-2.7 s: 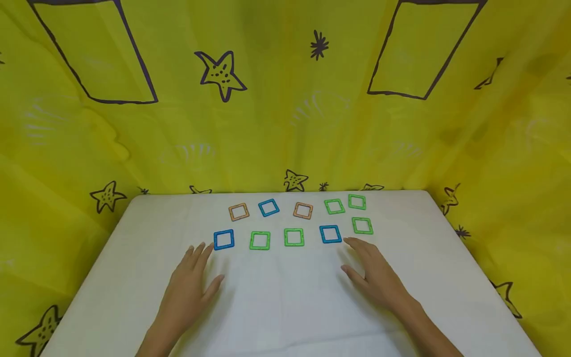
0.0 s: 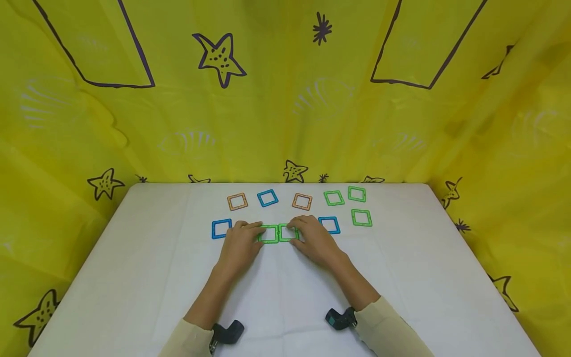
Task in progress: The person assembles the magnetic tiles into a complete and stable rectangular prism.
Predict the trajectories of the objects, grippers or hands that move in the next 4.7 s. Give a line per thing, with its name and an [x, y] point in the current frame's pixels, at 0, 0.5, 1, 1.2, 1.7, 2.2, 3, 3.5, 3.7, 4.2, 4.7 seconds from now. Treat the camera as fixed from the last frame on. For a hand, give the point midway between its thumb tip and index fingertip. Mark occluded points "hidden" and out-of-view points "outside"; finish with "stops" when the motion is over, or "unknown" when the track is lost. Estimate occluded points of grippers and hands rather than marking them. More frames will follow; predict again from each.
blue square magnetic tile: [221, 228] [221, 228] [221, 228] [221, 228] [221, 228] [221, 228] [221, 228] [222, 228] [224, 229] [226, 227] [233, 225]
left hand: [268, 237] [269, 236] [269, 236] [270, 236] [269, 233] [261, 227] [226, 226] [226, 229] [226, 229] [230, 230] [237, 228]

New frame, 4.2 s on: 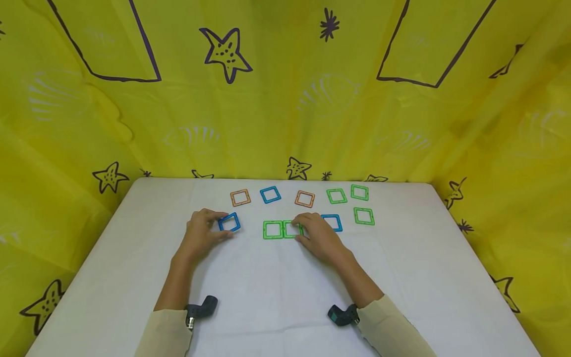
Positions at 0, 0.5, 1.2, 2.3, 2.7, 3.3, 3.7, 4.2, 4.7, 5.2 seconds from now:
blue square magnetic tile: [229, 223] [236, 221] [253, 222] [260, 226] stops
left hand: [233, 226] [240, 224] [258, 226] [264, 230] stops

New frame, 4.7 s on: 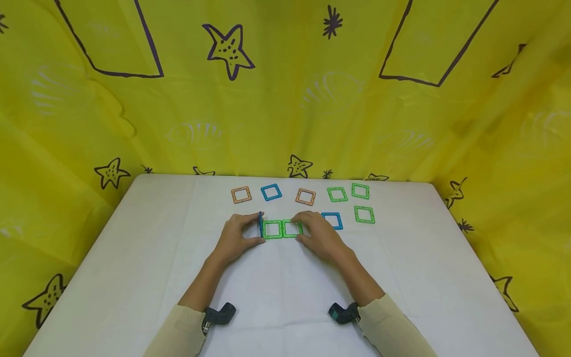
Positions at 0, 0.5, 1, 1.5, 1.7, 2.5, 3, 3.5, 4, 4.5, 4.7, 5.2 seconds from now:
blue square magnetic tile: [332, 221] [332, 221] [332, 221] [331, 220] [331, 220] [330, 219] [329, 225] [330, 224] [330, 225] [317, 221] [314, 215] [299, 217]
right hand: [297, 229] [305, 222] [322, 218] [330, 219] [330, 220] [330, 218] [333, 217] [332, 219] [332, 218] [326, 214] [325, 212] [311, 216]

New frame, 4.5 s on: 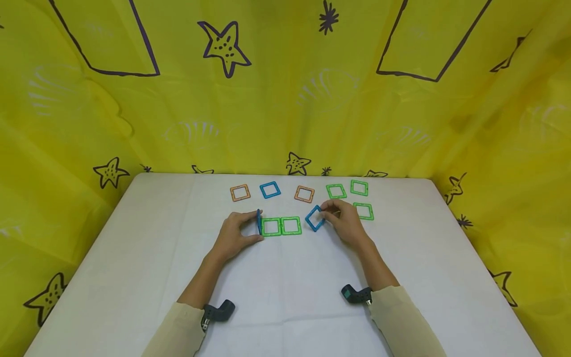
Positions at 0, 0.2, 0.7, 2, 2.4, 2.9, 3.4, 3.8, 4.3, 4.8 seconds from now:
blue square magnetic tile: [316, 218] [313, 212] [298, 215] [273, 229] stops
right hand: [325, 211] [324, 210] [310, 214] [286, 227] [285, 228] [285, 229] [285, 229] [285, 230] [291, 228] [308, 219]

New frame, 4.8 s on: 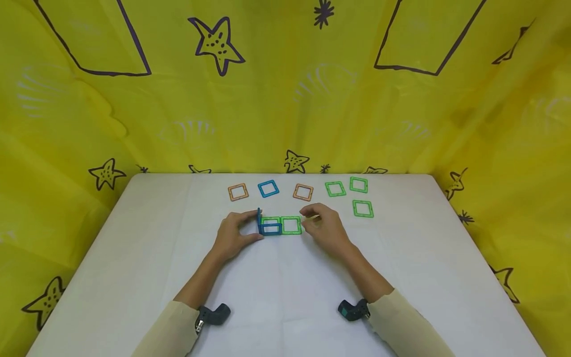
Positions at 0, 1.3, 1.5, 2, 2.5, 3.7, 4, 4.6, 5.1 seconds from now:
green square magnetic tile: [363, 208] [363, 208] [362, 208] [362, 209] [357, 209] [328, 215] [321, 218] [308, 221] [296, 225]
right hand: [307, 218] [364, 206] [365, 206] [366, 207] [365, 208] [340, 213] [333, 213] [319, 217] [309, 222]

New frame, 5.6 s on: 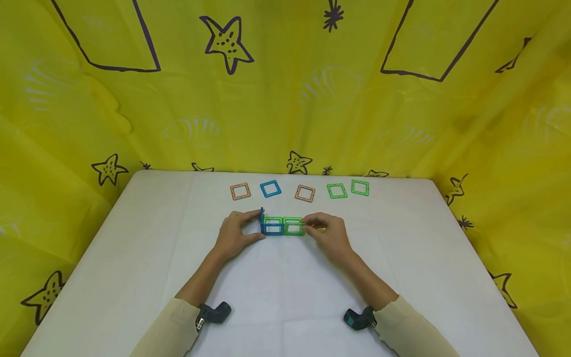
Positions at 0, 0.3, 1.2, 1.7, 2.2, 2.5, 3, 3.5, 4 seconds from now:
right hand: [306, 226] [306, 227] [303, 236] [302, 236] [301, 234] [298, 233] [288, 229] stops

